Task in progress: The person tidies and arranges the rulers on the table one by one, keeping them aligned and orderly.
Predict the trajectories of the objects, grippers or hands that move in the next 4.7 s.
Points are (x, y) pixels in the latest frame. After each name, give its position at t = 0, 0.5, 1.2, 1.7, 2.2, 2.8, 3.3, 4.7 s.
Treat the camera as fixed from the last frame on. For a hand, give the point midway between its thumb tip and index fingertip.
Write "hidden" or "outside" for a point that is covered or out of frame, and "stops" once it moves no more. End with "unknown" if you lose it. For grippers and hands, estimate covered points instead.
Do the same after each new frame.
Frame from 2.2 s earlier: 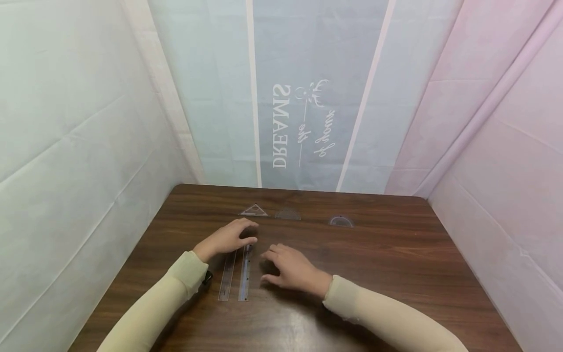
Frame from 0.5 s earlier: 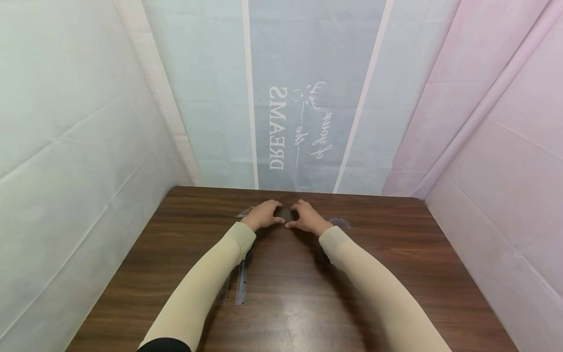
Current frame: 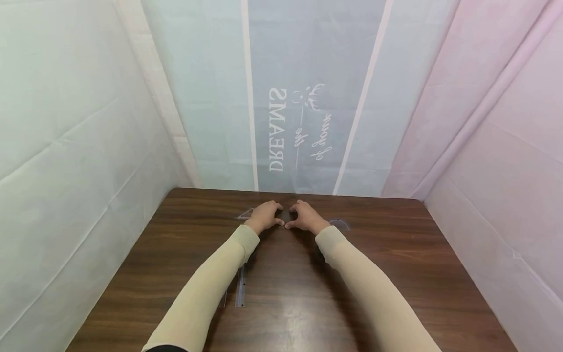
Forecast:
clear plastic protractor: (286, 216) (286, 217) (287, 216) (287, 217) (287, 218) (286, 224) (283, 233) (281, 258)
left hand: (287, 217) (288, 218) (288, 218) (288, 218) (288, 220) (288, 226) (284, 235) (280, 259)
right hand: (291, 220) (291, 220) (291, 221) (292, 221) (292, 221) (292, 227) (289, 235) (288, 262)

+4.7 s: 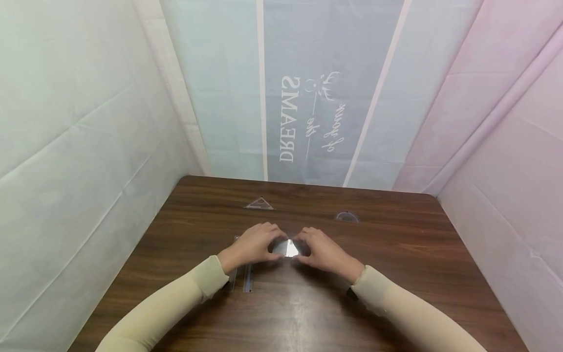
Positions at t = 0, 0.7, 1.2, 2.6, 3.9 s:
clear plastic protractor: (289, 248) (285, 264) (281, 272) (277, 279) (277, 279)
left hand: (289, 250) (284, 266) (279, 275) (276, 283) (276, 283)
right hand: (297, 253) (294, 270) (289, 279) (287, 286) (287, 285)

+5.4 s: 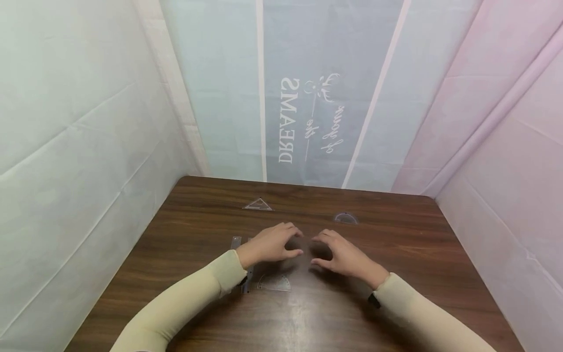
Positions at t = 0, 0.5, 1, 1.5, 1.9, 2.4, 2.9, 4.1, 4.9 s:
blue-tinted plastic protractor: (347, 219) (347, 219) (347, 219) (347, 219) (347, 219) (347, 217) (347, 218) (343, 221) (327, 229)
left hand: (306, 247) (326, 233) (337, 226) (345, 221) (347, 219) (349, 218) (348, 219) (343, 222) (328, 230)
right hand: (317, 253) (342, 236) (356, 226) (355, 222) (354, 222) (354, 220) (354, 221) (350, 226) (335, 232)

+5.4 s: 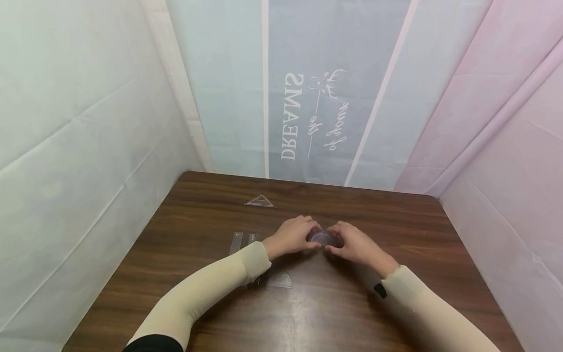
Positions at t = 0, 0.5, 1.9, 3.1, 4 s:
blue-tinted plastic protractor: (324, 239) (318, 251) (311, 279) stops
left hand: (325, 240) (320, 253) (311, 281) (311, 282) (306, 269)
right hand: (331, 244) (326, 256) (318, 285) stops

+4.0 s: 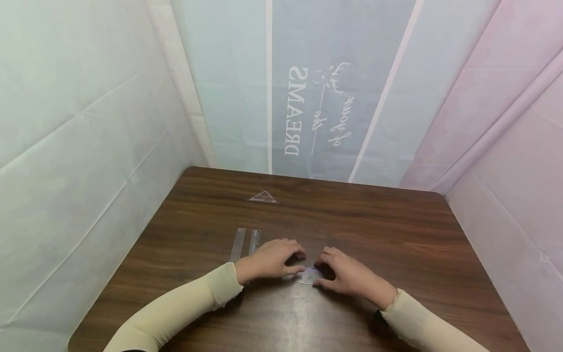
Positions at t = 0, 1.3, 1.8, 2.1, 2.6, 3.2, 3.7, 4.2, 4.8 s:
left hand: (309, 265) (270, 222) (261, 205) (261, 201) stops
right hand: (320, 279) (292, 233) (285, 217) (281, 213) (278, 206) (275, 202) stops

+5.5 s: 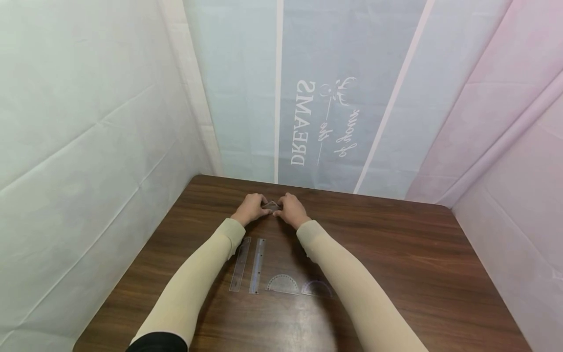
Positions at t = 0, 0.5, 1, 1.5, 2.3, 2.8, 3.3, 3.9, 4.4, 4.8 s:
clear triangular set square: (272, 206) (273, 208) (275, 209) (284, 211) (302, 224) (312, 231) (323, 243) (333, 260) (340, 272) (347, 281)
left hand: (272, 209) (273, 210) (276, 212) (284, 215) (303, 226) (314, 233) (325, 245) (337, 262) (343, 273) (351, 282)
right hand: (279, 211) (281, 212) (284, 214) (293, 216) (311, 228) (322, 235) (334, 248) (345, 266) (352, 277) (360, 287)

